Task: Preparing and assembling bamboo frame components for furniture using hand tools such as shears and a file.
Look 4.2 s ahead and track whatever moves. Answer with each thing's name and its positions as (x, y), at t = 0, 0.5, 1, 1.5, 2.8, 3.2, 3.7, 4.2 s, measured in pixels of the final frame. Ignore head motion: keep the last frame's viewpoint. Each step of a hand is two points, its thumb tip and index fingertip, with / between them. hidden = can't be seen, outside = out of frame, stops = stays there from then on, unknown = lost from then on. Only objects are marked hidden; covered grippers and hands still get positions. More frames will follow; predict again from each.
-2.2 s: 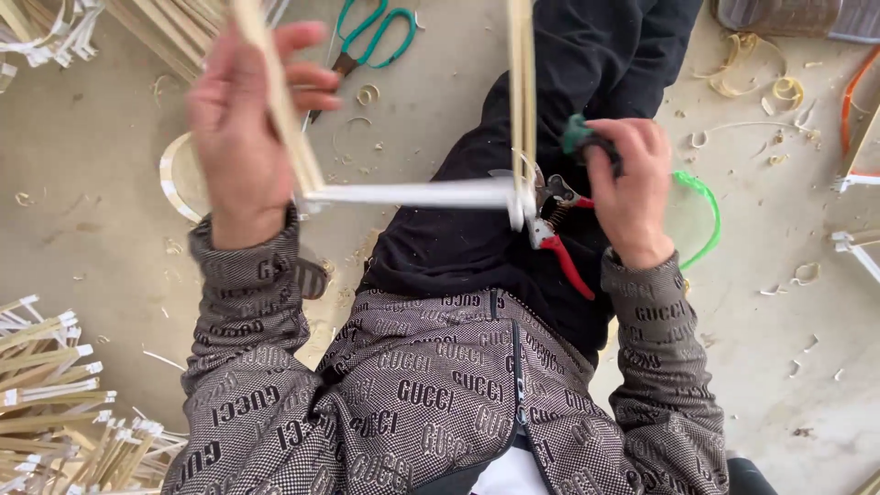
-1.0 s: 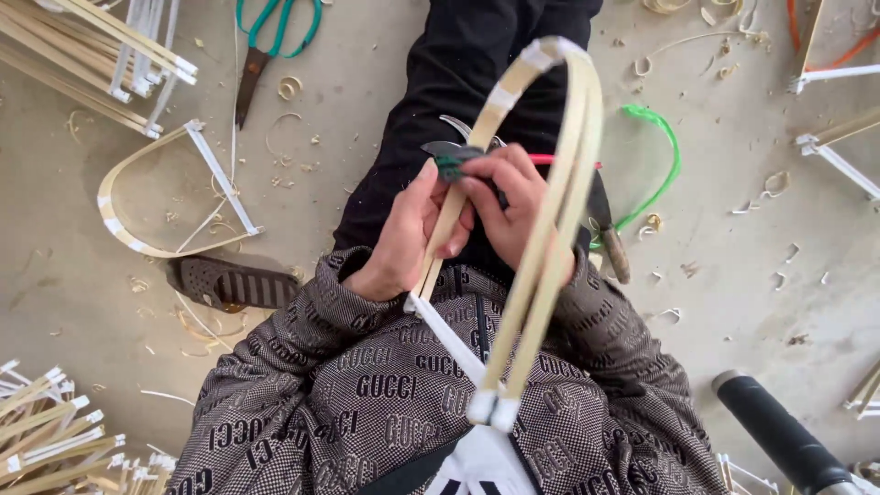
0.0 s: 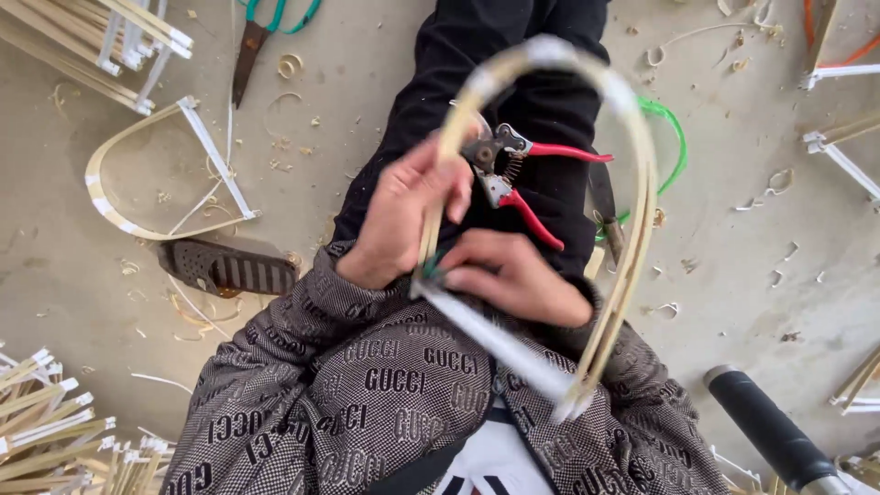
U-shaped bamboo frame with white crossbar: (536, 227) (482, 119) (589, 212) (521, 185) (591, 217) (572, 172) (415, 153) (596, 214)
grey and green cloth: (437, 268) (487, 210) (548, 101) (527, 65) (566, 117) (468, 198) (573, 171) (449, 171)
left hand: (431, 151)/(469, 132) (432, 191)/(419, 133) (460, 188)/(485, 155) (435, 181)/(462, 164) (443, 163)/(491, 141) (424, 148)/(470, 118) (322, 198)/(372, 170) (429, 316)/(434, 262)
right hand: (459, 287)/(456, 275) (506, 189)/(478, 162) (548, 104)/(561, 86) (524, 86)/(545, 69) (535, 141)/(544, 134) (461, 196)/(466, 181) (583, 153)/(587, 141) (450, 159)/(462, 151)

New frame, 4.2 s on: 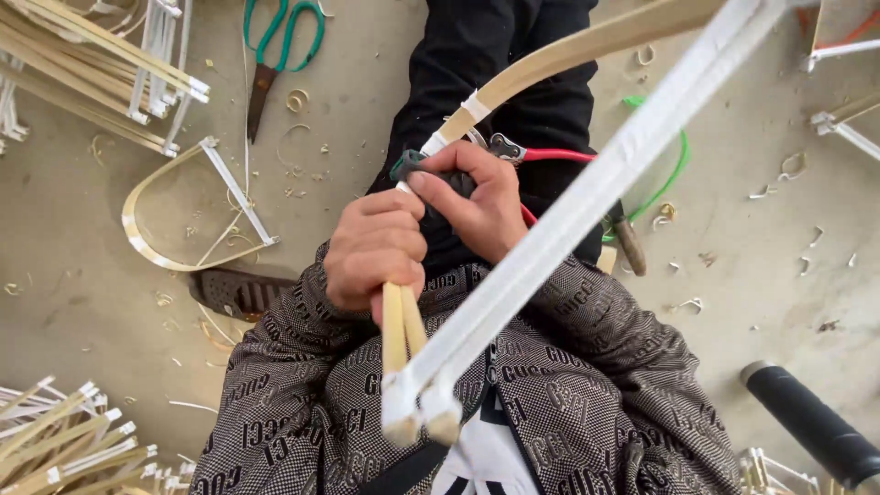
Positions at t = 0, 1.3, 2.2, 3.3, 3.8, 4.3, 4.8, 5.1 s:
U-shaped bamboo frame with white crossbar: (564, 206) (565, 195) (678, 139) (739, 122) (760, 97) (739, 134) (714, 154) (688, 143)
grey and green cloth: (429, 179) (553, 103) (532, 93) (526, 127) (529, 128) (537, 133) (555, 125) (563, 134)
left hand: (404, 323)/(412, 270) (446, 263)/(429, 250) (494, 148)/(508, 80) (506, 157)/(522, 99) (500, 171)/(525, 115) (494, 185)/(526, 136) (488, 197)/(520, 152) (485, 209)/(511, 161)
right hand: (428, 168)/(439, 158) (542, 93)/(562, 84) (511, 103)/(529, 88) (523, 122)/(524, 120) (523, 124)/(517, 90) (550, 113)/(540, 98) (554, 114)/(544, 98) (579, 101)/(572, 86)

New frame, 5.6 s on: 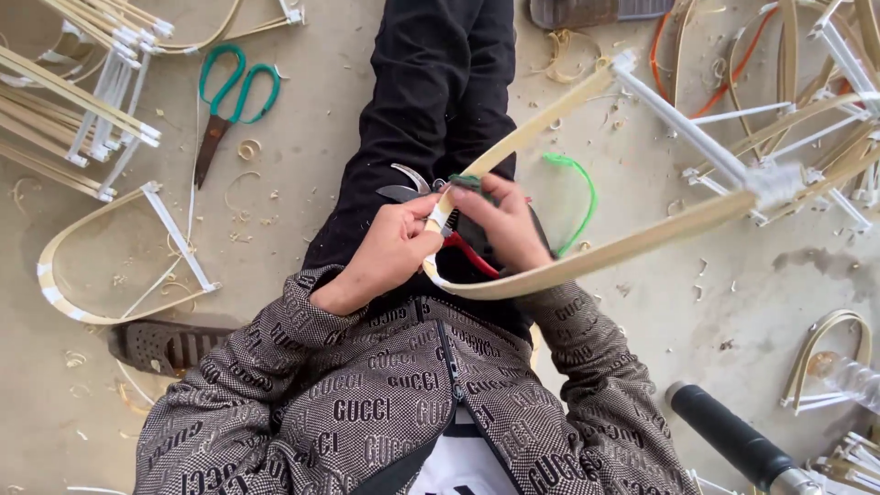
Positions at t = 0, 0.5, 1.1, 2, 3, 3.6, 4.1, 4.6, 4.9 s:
U-shaped bamboo frame with white crossbar: (598, 186) (563, 232) (522, 254) (580, 200) (465, 247) (396, 119) (466, 92) (551, 154) (567, 173)
grey and green cloth: (470, 190) (547, 122) (475, 178) (557, 127) (559, 111) (500, 177) (546, 111) (498, 144) (470, 178)
left hand: (437, 238)/(458, 199) (441, 221)/(456, 182) (439, 192)/(461, 194) (438, 255)/(455, 192) (433, 151)/(443, 109) (352, 138)/(302, 57) (428, 199)/(393, 116) (428, 206)/(427, 145) (431, 222)/(436, 232)
right hand: (491, 174)/(483, 161) (537, 116)/(535, 105) (468, 184)/(463, 146) (546, 114)/(541, 106) (552, 107)/(552, 93) (497, 177)/(523, 104) (508, 105)/(525, 114) (485, 132)/(476, 140) (460, 184)/(456, 176)

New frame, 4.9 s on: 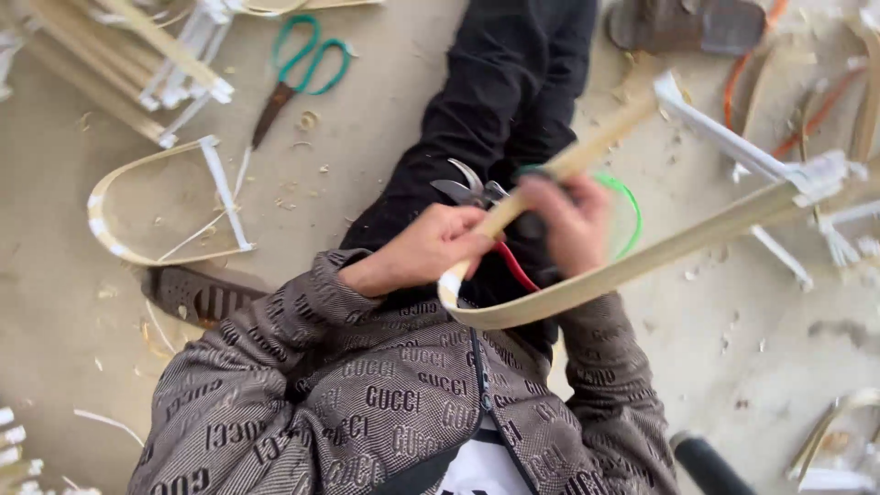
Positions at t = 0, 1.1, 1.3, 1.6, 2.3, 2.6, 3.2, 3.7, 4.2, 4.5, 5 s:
U-shaped bamboo frame with white crossbar: hidden hidden (245, 65) (409, 63) (589, 180) (531, 162) (484, 199) (503, 108) (585, 163) (600, 170) (538, 132)
grey and green cloth: (533, 193) (656, 196) (568, 193) (496, 178) (515, 163) (604, 138) (567, 174) (537, 202) (619, 140) (544, 145) (591, 156)
right hand: (523, 196)/(520, 188) (697, 151)/(675, 156) (577, 145)/(565, 137) (484, 171)/(498, 121) (508, 160)/(501, 156) (604, 108)/(596, 105) (527, 170)/(526, 144) (546, 193)/(567, 136) (602, 127)/(605, 117) (559, 149)/(564, 145) (604, 132)/(616, 112)

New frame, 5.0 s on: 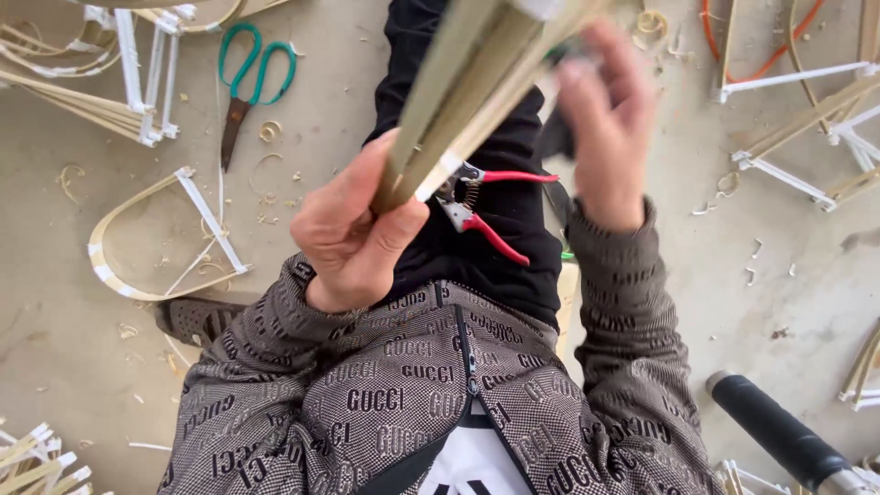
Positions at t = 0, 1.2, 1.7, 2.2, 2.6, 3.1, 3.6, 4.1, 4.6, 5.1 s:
U-shaped bamboo frame with white crossbar: (474, 89) (607, 182) (249, 56) (268, 193) (392, 254) (390, 312) (395, 303) (389, 312) (379, 309) (382, 197)
grey and green cloth: (564, 96) (428, 179) (500, 92) (483, 110) stops
red-handled pruning shears: (467, 197) (467, 197) (467, 197) (457, 186) (538, 152) (623, 189) (573, 182) (497, 207) (487, 210) (557, 117)
left hand: (428, 207)/(408, 146) (398, 246)/(432, 228) (142, 91)/(103, 8) (319, 143)/(339, 123) (390, 143)/(410, 109) (448, 186)/(472, 158) (452, 189)/(473, 165) (447, 194)/(467, 164) (439, 204)/(461, 178) (375, 136)/(395, 111)
right hand: (565, 68)/(576, 41) (423, 134)/(413, 138) (476, 96)/(484, 74) (465, 238)/(468, 156) (509, 196)/(514, 149) (598, 157)/(629, 133) (542, 213)/(546, 157) (515, 240)/(509, 160) (482, 221)/(484, 165) (509, 152)/(518, 149)

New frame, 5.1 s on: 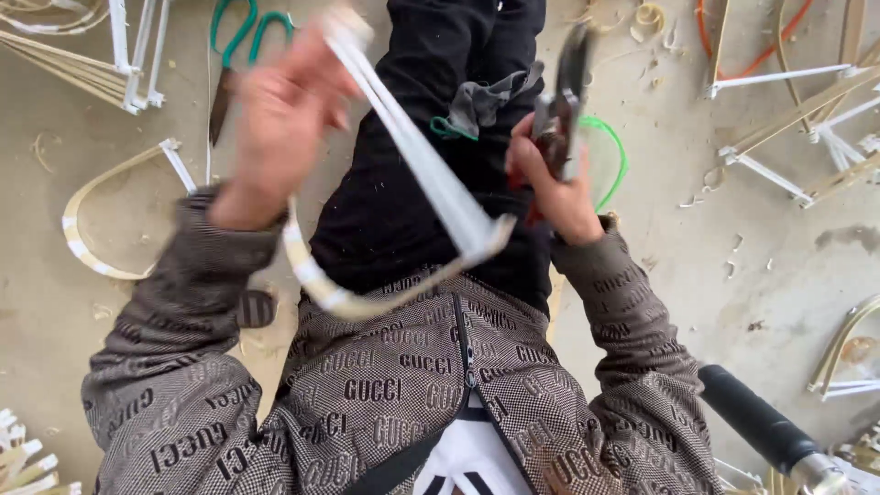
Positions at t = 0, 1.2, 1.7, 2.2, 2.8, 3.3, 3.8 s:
U-shaped bamboo frame with white crossbar: (385, 186) (410, 299) (386, 302) (379, 303) (342, 186) (792, 105) hidden
red-handled pruning shears: (561, 117) (530, 176) (521, 196) (486, 208) (461, 204) (421, 204) (421, 204)
left hand: (381, 123)/(403, 99) (462, 176)/(480, 157) (445, 181)/(465, 157) (444, 206)/(466, 180) (324, 85)/(340, 55) (256, 8)/outside outside
right hand: (512, 149)/(521, 146) (564, 183)/(591, 138) (522, 202)/(532, 154) (489, 222)/(491, 169) (453, 235)/(469, 165) (790, 107)/(794, 87) (546, 115)/(537, 90)

